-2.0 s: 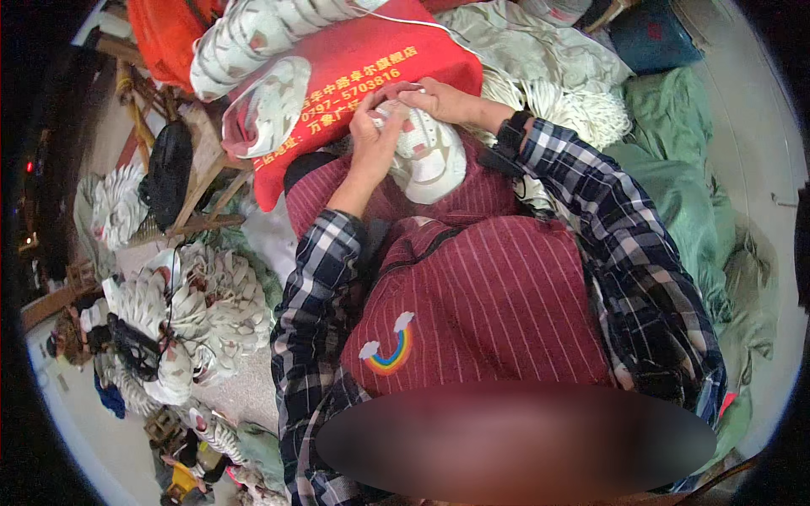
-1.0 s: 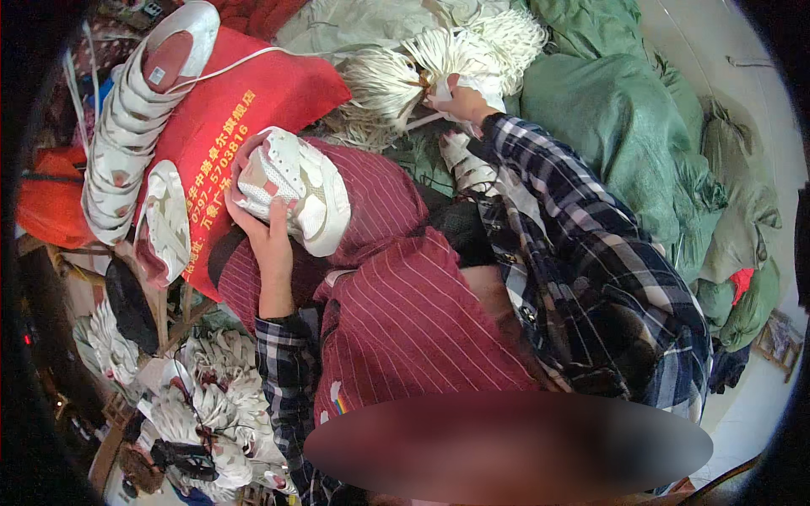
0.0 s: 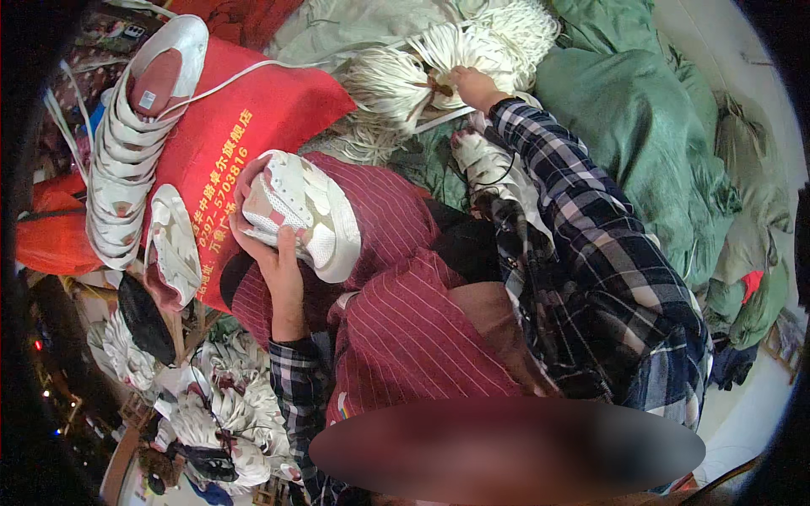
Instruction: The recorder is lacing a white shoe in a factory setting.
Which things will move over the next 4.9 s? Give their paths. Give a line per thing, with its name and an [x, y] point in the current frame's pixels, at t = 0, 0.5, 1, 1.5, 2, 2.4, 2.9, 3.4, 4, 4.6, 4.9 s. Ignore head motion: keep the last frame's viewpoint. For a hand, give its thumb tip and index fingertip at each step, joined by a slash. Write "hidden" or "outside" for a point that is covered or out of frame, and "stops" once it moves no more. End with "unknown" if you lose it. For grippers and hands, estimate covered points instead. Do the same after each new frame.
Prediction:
white sneaker upper with pink tongue label: [301, 213] [302, 214] [304, 208] [305, 207] [303, 206] [256, 300] [256, 300] [256, 300] [276, 244] [284, 216] [288, 207]
flat white shoelace: hidden hidden [443, 85] [442, 84] [426, 62] [305, 237] [276, 173] [298, 228] [308, 212] [313, 201] [315, 201]
left hand: [277, 222]/[230, 209] [281, 225]/[234, 211] [287, 215]/[238, 195] [288, 214]/[240, 196] [289, 217]/[233, 207] [284, 235]/[244, 181] [242, 295]/[260, 288] [305, 234]/[316, 232] [304, 224]/[305, 221] [321, 218]/[303, 204] [322, 221]/[304, 207]
right hand: [461, 86]/[451, 77] [461, 87]/[459, 86] [457, 87]/[453, 82] [462, 87]/[459, 87] [424, 36]/[427, 41] [271, 246]/[265, 227] outside [301, 228]/[296, 222] [326, 201]/[320, 197] [320, 190]/[316, 181] [325, 190]/[321, 181]

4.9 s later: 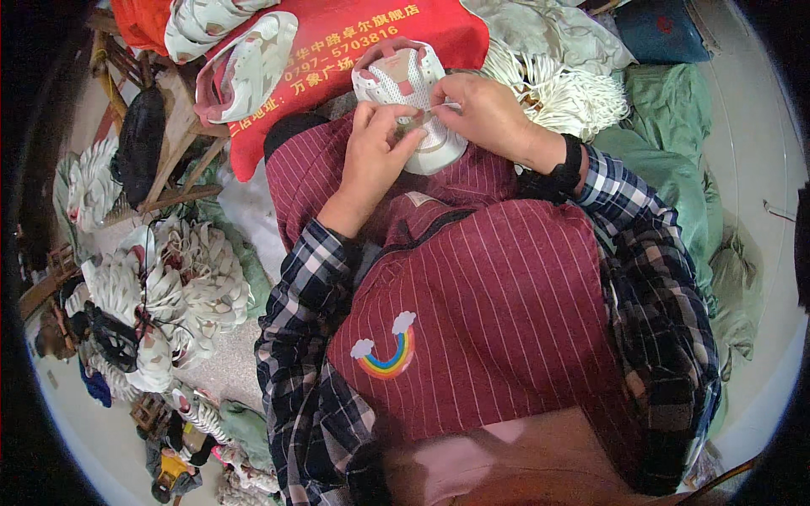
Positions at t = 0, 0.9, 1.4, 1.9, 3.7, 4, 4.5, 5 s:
flat white shoelace: [425, 113] [420, 118] [422, 115] [417, 115] [379, 131] [417, 116] [401, 112] [409, 113]
left hand: [419, 134]/[411, 112] [420, 137]/[411, 114] [422, 137]/[411, 114] [417, 138]/[405, 116] [200, 296]/[195, 289] [182, 284]/[181, 280] [231, 164]/[229, 152] [385, 123]/[380, 130]
right hand: [442, 109]/[442, 100] [432, 109]/[434, 103] [436, 112]/[440, 99] [421, 113]/[423, 104] [563, 86]/[559, 78] [625, 103]/[622, 94] [584, 89]/[570, 68] [445, 95]/[442, 97]

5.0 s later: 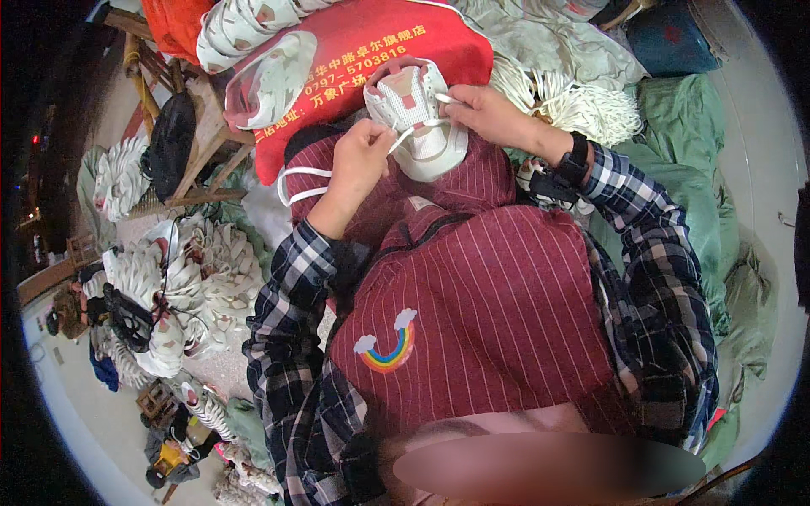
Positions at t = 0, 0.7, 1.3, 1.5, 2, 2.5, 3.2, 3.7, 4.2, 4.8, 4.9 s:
flat white shoelace: [415, 126] [417, 124] [403, 133] [400, 133] [410, 123] [407, 110] [424, 111] [439, 116] [445, 124] [391, 143] [391, 145]
left hand: [393, 135]/[389, 142] [396, 136]/[391, 140] [392, 137]/[393, 112] [392, 132]/[396, 113] [396, 120]/[389, 119] [401, 113]/[387, 116] [427, 90]/[420, 88] [426, 95]/[422, 89] [429, 107]/[426, 96] [422, 107]/[420, 103] [421, 107]/[417, 103]
right hand: [448, 109]/[446, 111] [439, 116]/[446, 120] [440, 116]/[434, 104] [429, 114]/[408, 93] [447, 122]/[423, 105] [454, 119]/[425, 106] [460, 123]/[427, 109] [461, 124]/[437, 109] [460, 121]/[448, 107] [444, 120]/[437, 104] [443, 120]/[436, 104]

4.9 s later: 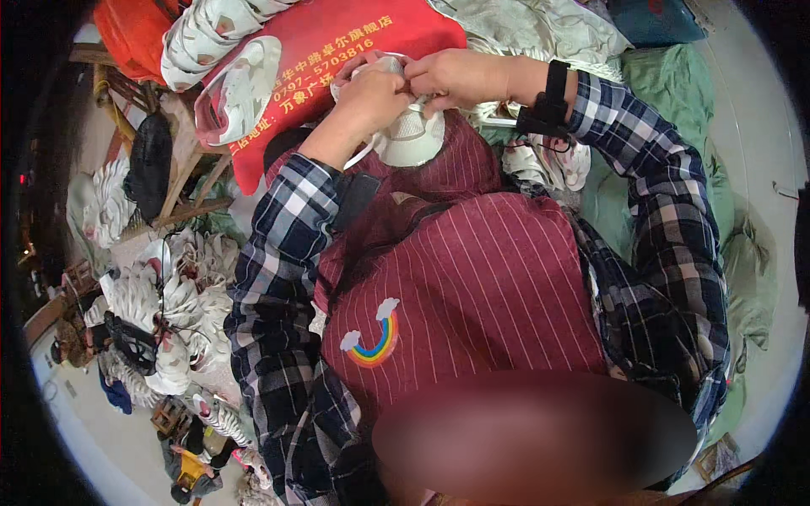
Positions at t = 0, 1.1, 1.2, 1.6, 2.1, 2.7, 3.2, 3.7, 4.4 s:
white sneaker upper with pink tongue label: [402, 119] [400, 120] [400, 120] [392, 114] [385, 116] [388, 111] [396, 117] [400, 127] [394, 106]
flat white shoelace: [377, 139] [325, 162] [325, 161] [367, 141] [362, 126] [384, 105] [386, 113] [383, 64] [382, 95]
left hand: [406, 98]/[402, 93] [392, 104]/[371, 78] [394, 102]/[368, 78] [410, 171]/[417, 138] [411, 180]/[429, 147] [405, 163]/[413, 141] [384, 136]/[376, 130] [377, 76]/[400, 89] outside/[372, 11]
right hand: [429, 111]/[421, 95] [400, 95]/[389, 101] [400, 97]/[386, 103] [386, 105]/[379, 108] [244, 16]/[235, 12] [401, 71]/[377, 51] [403, 60]/[374, 50] [403, 81]/[364, 74] [434, 196]/[411, 192]

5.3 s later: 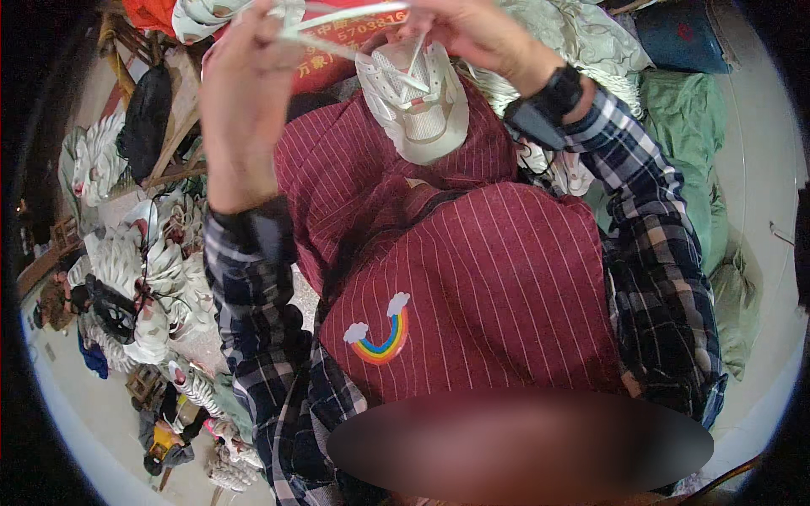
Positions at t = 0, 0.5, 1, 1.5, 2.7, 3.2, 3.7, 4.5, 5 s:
flat white shoelace: [392, 63] [422, 92] [432, 83] [419, 91] [418, 89] [418, 78] [390, 92] [408, 84] [406, 84]
left hand: [256, 14]/[279, 1] [165, 143]/[170, 145] [184, 164]/[187, 157] [380, 93]/[381, 95] [380, 100]/[381, 81] [398, 77]/[396, 79] [384, 50]/[396, 50] [262, 94]/[268, 84] [294, 95]/[283, 85]
right hand: outside/[405, 2] [652, 22]/[650, 26] [617, 64]/[606, 56] [449, 81]/[451, 80] [451, 80]/[439, 70] [421, 73]/[434, 71] [426, 78]/[424, 85] [536, 21]/[520, 13] [524, 27]/[522, 13]

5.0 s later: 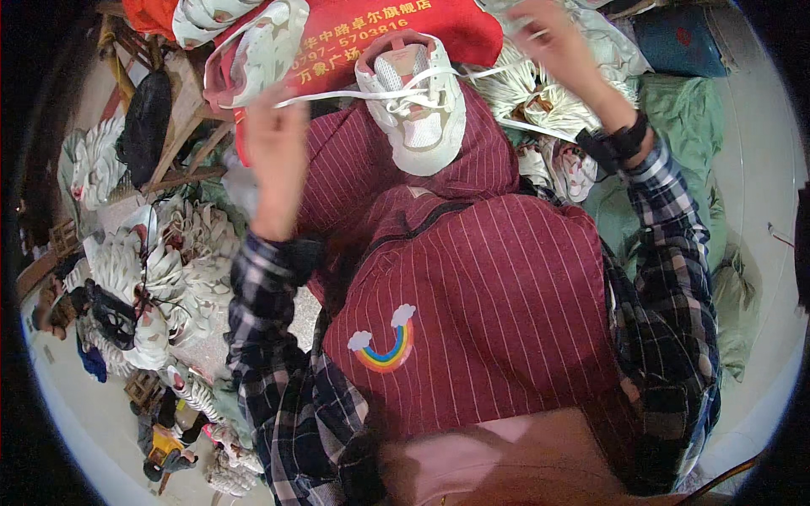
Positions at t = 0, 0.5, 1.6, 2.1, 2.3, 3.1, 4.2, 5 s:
left hand: [295, 104]/[283, 94] [402, 118]/[392, 108] [394, 126]/[389, 110] [383, 108]/[371, 110] [396, 108]/[384, 116] [389, 99]/[379, 98] [294, 122]/[295, 118] [243, 98]/[258, 98]
right hand: [525, 35]/[522, 22] [433, 80]/[441, 89] [423, 86]/[425, 73] [415, 84]/[417, 74] [428, 75]/[421, 70] [430, 75]/[426, 60] [492, 78]/[499, 97] [506, 31]/[481, 36]

